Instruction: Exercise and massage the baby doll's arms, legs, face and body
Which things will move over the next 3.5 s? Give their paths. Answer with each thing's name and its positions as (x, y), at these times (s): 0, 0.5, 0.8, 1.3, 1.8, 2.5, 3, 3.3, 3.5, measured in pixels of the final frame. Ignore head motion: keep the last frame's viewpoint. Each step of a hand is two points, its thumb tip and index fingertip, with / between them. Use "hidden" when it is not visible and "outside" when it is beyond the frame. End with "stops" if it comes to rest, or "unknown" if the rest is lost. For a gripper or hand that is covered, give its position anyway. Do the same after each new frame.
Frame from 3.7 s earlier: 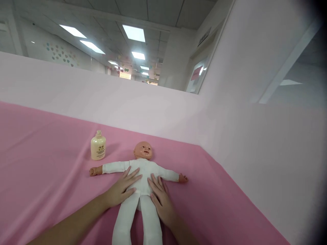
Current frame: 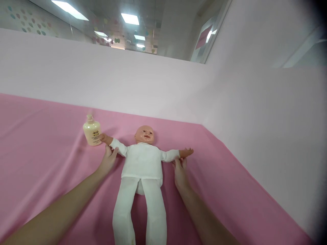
left hand: (118, 146)/(115, 140) (129, 157)/(132, 147) (120, 147)/(119, 142) (131, 160)/(133, 148) (116, 145)/(114, 136) unknown

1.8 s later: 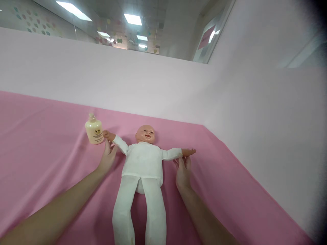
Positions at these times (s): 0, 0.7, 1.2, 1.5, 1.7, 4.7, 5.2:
right hand: (180, 155)/(188, 147) (181, 155)/(183, 149) (159, 163)/(161, 152) unknown

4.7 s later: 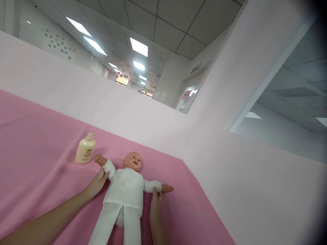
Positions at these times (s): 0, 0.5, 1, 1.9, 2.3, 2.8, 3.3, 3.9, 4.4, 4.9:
left hand: (112, 170)/(109, 171) (109, 174)/(110, 171) (105, 171)/(106, 170) (114, 165)/(111, 164) (117, 179)/(124, 169) (121, 172)/(118, 163) (117, 171)/(114, 160) (116, 171)/(116, 163) (113, 176)/(122, 168) (112, 170)/(112, 160)
right hand: (156, 186)/(169, 184) (154, 189)/(167, 187) (157, 189)/(169, 186) (159, 184)/(169, 180) (149, 188)/(151, 177) (146, 187)/(150, 177) (151, 184)/(156, 174) (150, 183)/(151, 179) unknown

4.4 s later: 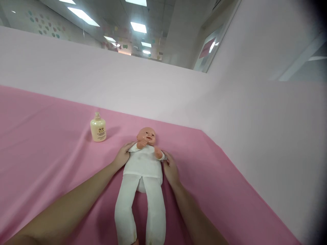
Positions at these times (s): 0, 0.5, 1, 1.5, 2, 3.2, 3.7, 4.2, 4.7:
left hand: (130, 151)/(137, 143) (128, 146)/(126, 138) (131, 151)/(138, 146) (125, 142)/(123, 139) (134, 149)/(140, 145) (129, 147)/(124, 135) (131, 151)/(136, 140) (131, 148)/(131, 142) (130, 147)/(130, 142)

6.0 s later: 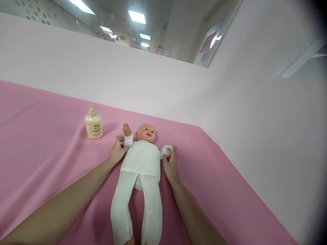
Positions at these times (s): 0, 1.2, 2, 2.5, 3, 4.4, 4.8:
left hand: (130, 145)/(125, 138) (128, 148)/(131, 143) (128, 142)/(127, 139) (130, 145)/(129, 139) (129, 146)/(129, 142) (130, 147)/(129, 145) (130, 143)/(128, 137)
right hand: (163, 154)/(167, 148) (162, 155)/(163, 152) (164, 153)/(161, 150) (163, 155)/(162, 149) unknown

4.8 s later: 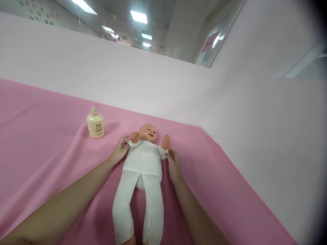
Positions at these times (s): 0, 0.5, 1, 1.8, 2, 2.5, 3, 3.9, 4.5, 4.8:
right hand: (166, 152)/(166, 150) (164, 153)/(164, 150) (162, 154)/(167, 145) (164, 156)/(165, 154) (163, 155)/(165, 153) (166, 152)/(169, 143) (163, 154)/(165, 146) (164, 153)/(166, 148) (165, 155)/(166, 155) (166, 152)/(164, 151)

